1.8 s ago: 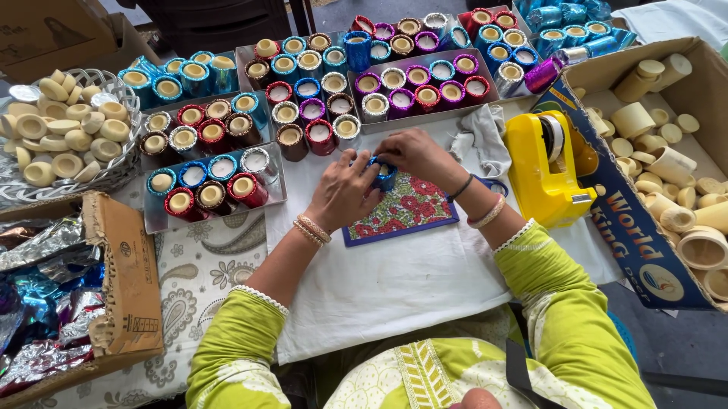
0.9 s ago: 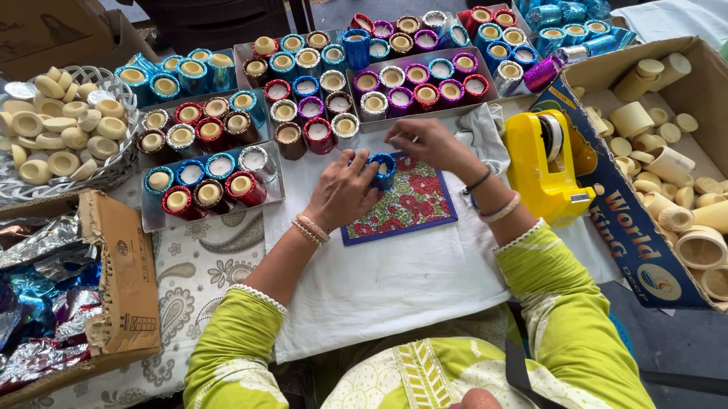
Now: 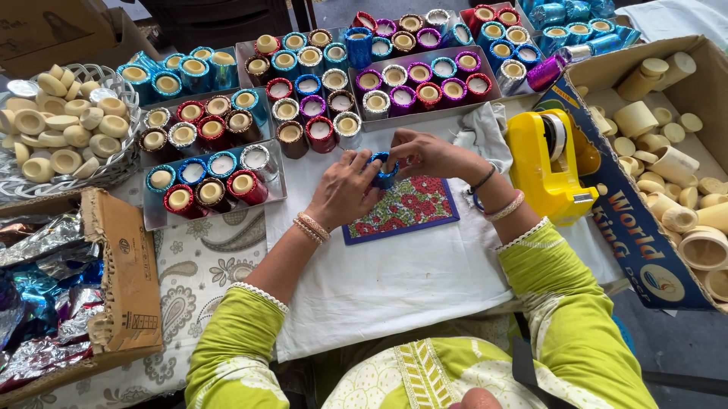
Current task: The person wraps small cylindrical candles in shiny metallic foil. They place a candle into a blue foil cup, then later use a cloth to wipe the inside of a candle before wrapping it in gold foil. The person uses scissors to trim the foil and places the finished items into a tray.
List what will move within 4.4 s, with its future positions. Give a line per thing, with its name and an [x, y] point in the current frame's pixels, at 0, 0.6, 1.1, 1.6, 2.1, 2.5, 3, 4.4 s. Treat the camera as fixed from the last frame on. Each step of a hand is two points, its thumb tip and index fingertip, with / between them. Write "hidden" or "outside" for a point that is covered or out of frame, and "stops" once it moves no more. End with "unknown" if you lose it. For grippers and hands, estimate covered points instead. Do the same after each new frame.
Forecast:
blue foil-wrapped candle holder: [383, 169] [383, 170] [383, 169] [380, 170] [377, 170] [379, 168] [378, 167] [373, 182]
white tealight candle: [23, 87] [23, 87] [23, 87] [23, 87] [23, 87] hidden hidden [99, 42]
left hand: [373, 190]/[375, 161] [366, 183]/[364, 159] [374, 190]/[377, 162] [366, 183]/[367, 161] [224, 112]/[224, 109] [30, 87]/[31, 80] [44, 99]/[22, 70] [97, 51]/[95, 35]
right hand: [398, 181]/[387, 168] [401, 178]/[384, 145] [400, 183]/[382, 146] [396, 184]/[378, 148] [395, 182]/[378, 150] [394, 182]/[381, 151] [391, 182]/[379, 150] [388, 197]/[375, 163]

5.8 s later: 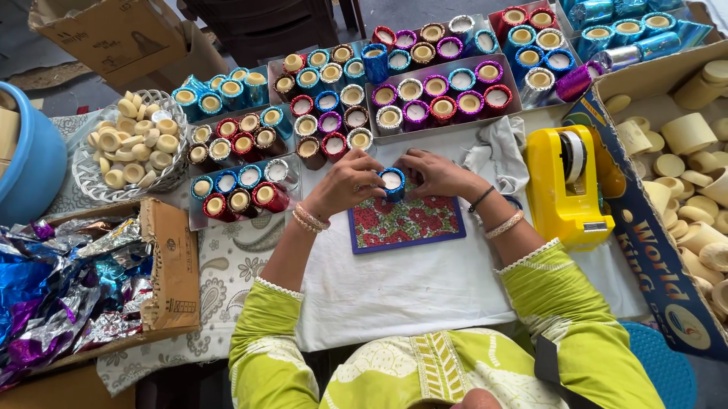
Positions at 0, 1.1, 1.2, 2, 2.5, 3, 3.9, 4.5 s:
blue foil-wrapped candle holder: [391, 184] [389, 184] [388, 183] [322, 174] [318, 174] [314, 174] stops
white tealight candle: [391, 180] [387, 181] [386, 181] [321, 173] [318, 172] [312, 170] [311, 162] [311, 162]
left hand: [383, 196]/[382, 185] [391, 206]/[394, 153] [389, 202]/[396, 155] [329, 190]/[324, 143] [324, 187]/[324, 144] [317, 190]/[316, 148] [369, 190]/[369, 180] [290, 195]/[286, 178]
right hand: [409, 199]/[396, 166] [407, 198]/[394, 164] [407, 196]/[395, 163] [403, 195]/[392, 170] [404, 198]/[393, 173] [402, 197]/[393, 173] [411, 170]/[418, 156] [409, 161]/[415, 151]

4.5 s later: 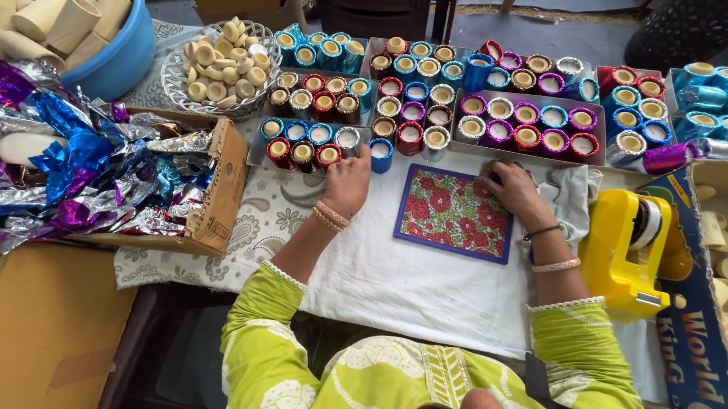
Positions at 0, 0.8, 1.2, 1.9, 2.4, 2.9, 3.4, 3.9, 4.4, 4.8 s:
white wiping cloth: [571, 195] [571, 195] [571, 195] [571, 195] [574, 193] [480, 223] [488, 225] [493, 236] [485, 239] [495, 233]
bare wooden candle holder: hidden hidden hidden hidden hidden hidden hidden outside [465, 196] [469, 203]
left hand: [355, 172]/[359, 155] [385, 165]/[401, 167] [375, 164]/[391, 168] [474, 220]/[481, 184] [477, 219]/[484, 184] [472, 223]/[484, 209] [470, 221]/[476, 197] [460, 219]/[488, 220] [467, 227]/[479, 170] [469, 230]/[478, 200]
right hand: [480, 181]/[488, 174] [484, 183]/[492, 174] [486, 180]/[490, 173] [508, 172]/[518, 164] [568, 177]/[574, 160] [528, 195]/[525, 184] outside outside [466, 215]/[469, 177] [522, 219]/[531, 202]

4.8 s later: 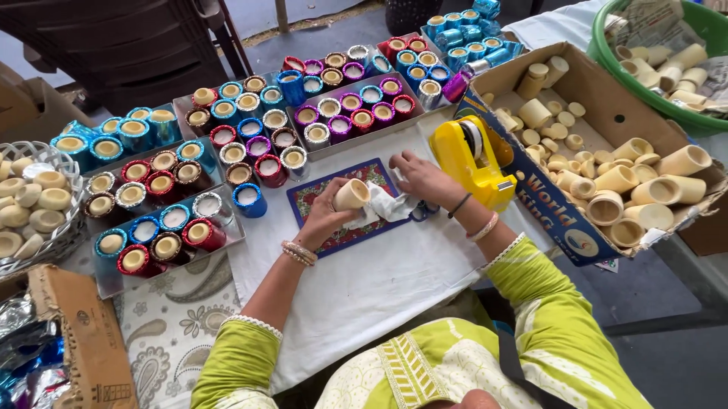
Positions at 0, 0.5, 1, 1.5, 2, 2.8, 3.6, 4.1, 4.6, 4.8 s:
white wiping cloth: [384, 204] [384, 200] [380, 200] [374, 200] [407, 147] [334, 175] [356, 188] [342, 171] [354, 218] [365, 218]
bare wooden candle holder: [351, 194] [351, 195] [350, 194] [348, 190] [342, 186] [325, 183] [323, 179] [330, 181] [356, 184] [355, 187]
blue-handled scissors: [420, 208] [431, 180] [434, 185] [432, 182] [428, 175] stops
left hand: [364, 215]/[356, 188] [363, 214]/[355, 187] [362, 215]/[355, 187] [360, 211]/[354, 183] [352, 203]/[344, 178] [343, 188]/[321, 170] [335, 192]/[315, 166] [337, 181]/[332, 173] [354, 197]/[354, 184] [358, 198]/[354, 184]
right hand: [397, 183]/[394, 167] [427, 153]/[422, 145] [426, 159]/[425, 154] [397, 193]/[394, 186] [424, 123]/[419, 120] [340, 173]/[335, 165] [353, 167]/[343, 160] [338, 183]/[333, 160] [357, 162]/[342, 163] [354, 159]/[348, 174]

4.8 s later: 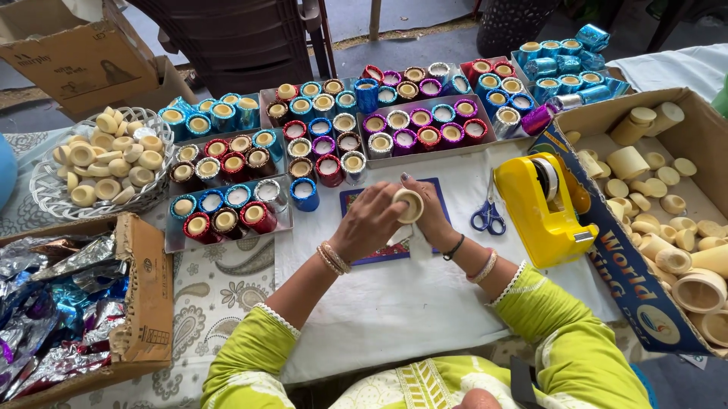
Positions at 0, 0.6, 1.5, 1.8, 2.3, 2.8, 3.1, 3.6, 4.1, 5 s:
white wiping cloth: [409, 237] [394, 233] [461, 177] [463, 207] [406, 222] [428, 215] [410, 225] [462, 192] [417, 220] [415, 214]
bare wooden candle holder: [406, 206] [393, 219] [384, 206] [381, 207] [383, 211] [381, 202] [379, 200] [383, 203] [384, 207] [389, 207]
left hand: [406, 219]/[405, 205] [404, 226]/[401, 179] [401, 225]/[390, 190] [394, 227]/[386, 191] [396, 229]/[390, 192] [391, 217]/[380, 185] [392, 214]/[381, 184] [396, 219]/[383, 186] [397, 223]/[385, 192] [397, 223]/[388, 190]
right hand: [412, 178]/[402, 190] [402, 201]/[398, 203] [487, 131]/[483, 149] [431, 184]/[444, 172] [398, 214]/[388, 208] [420, 185]/[414, 183] [396, 203]/[394, 196] [459, 148]/[461, 149] [401, 203]/[406, 199] [418, 183]/[421, 179]

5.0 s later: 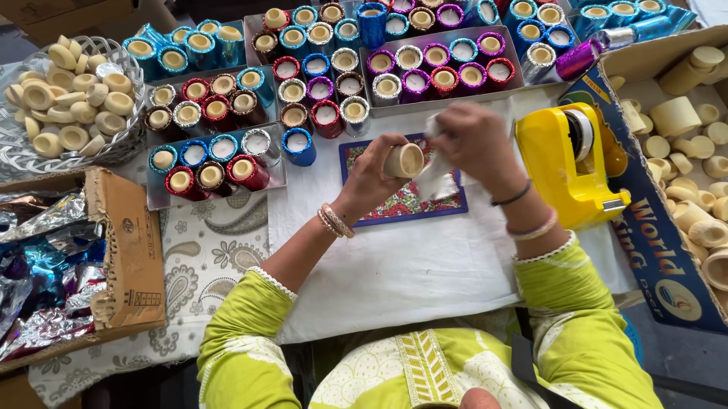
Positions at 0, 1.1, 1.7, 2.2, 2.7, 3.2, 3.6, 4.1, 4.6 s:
white wiping cloth: [436, 170] [473, 177] [468, 156] stops
bare wooden candle holder: [404, 160] [396, 169] [389, 163] stops
maroon foil sheet: hidden hidden hidden hidden hidden hidden hidden [16, 277] outside
left hand: [413, 178]/[405, 142] [395, 191]/[396, 138] [312, 226]/[306, 201] [233, 252]/[228, 247] outside outside outside [5, 297]/[2, 293] outside
right hand: [441, 134]/[444, 129] [480, 148]/[462, 143] [460, 140]/[457, 123] [448, 136]/[451, 125] [445, 135]/[448, 117] stops

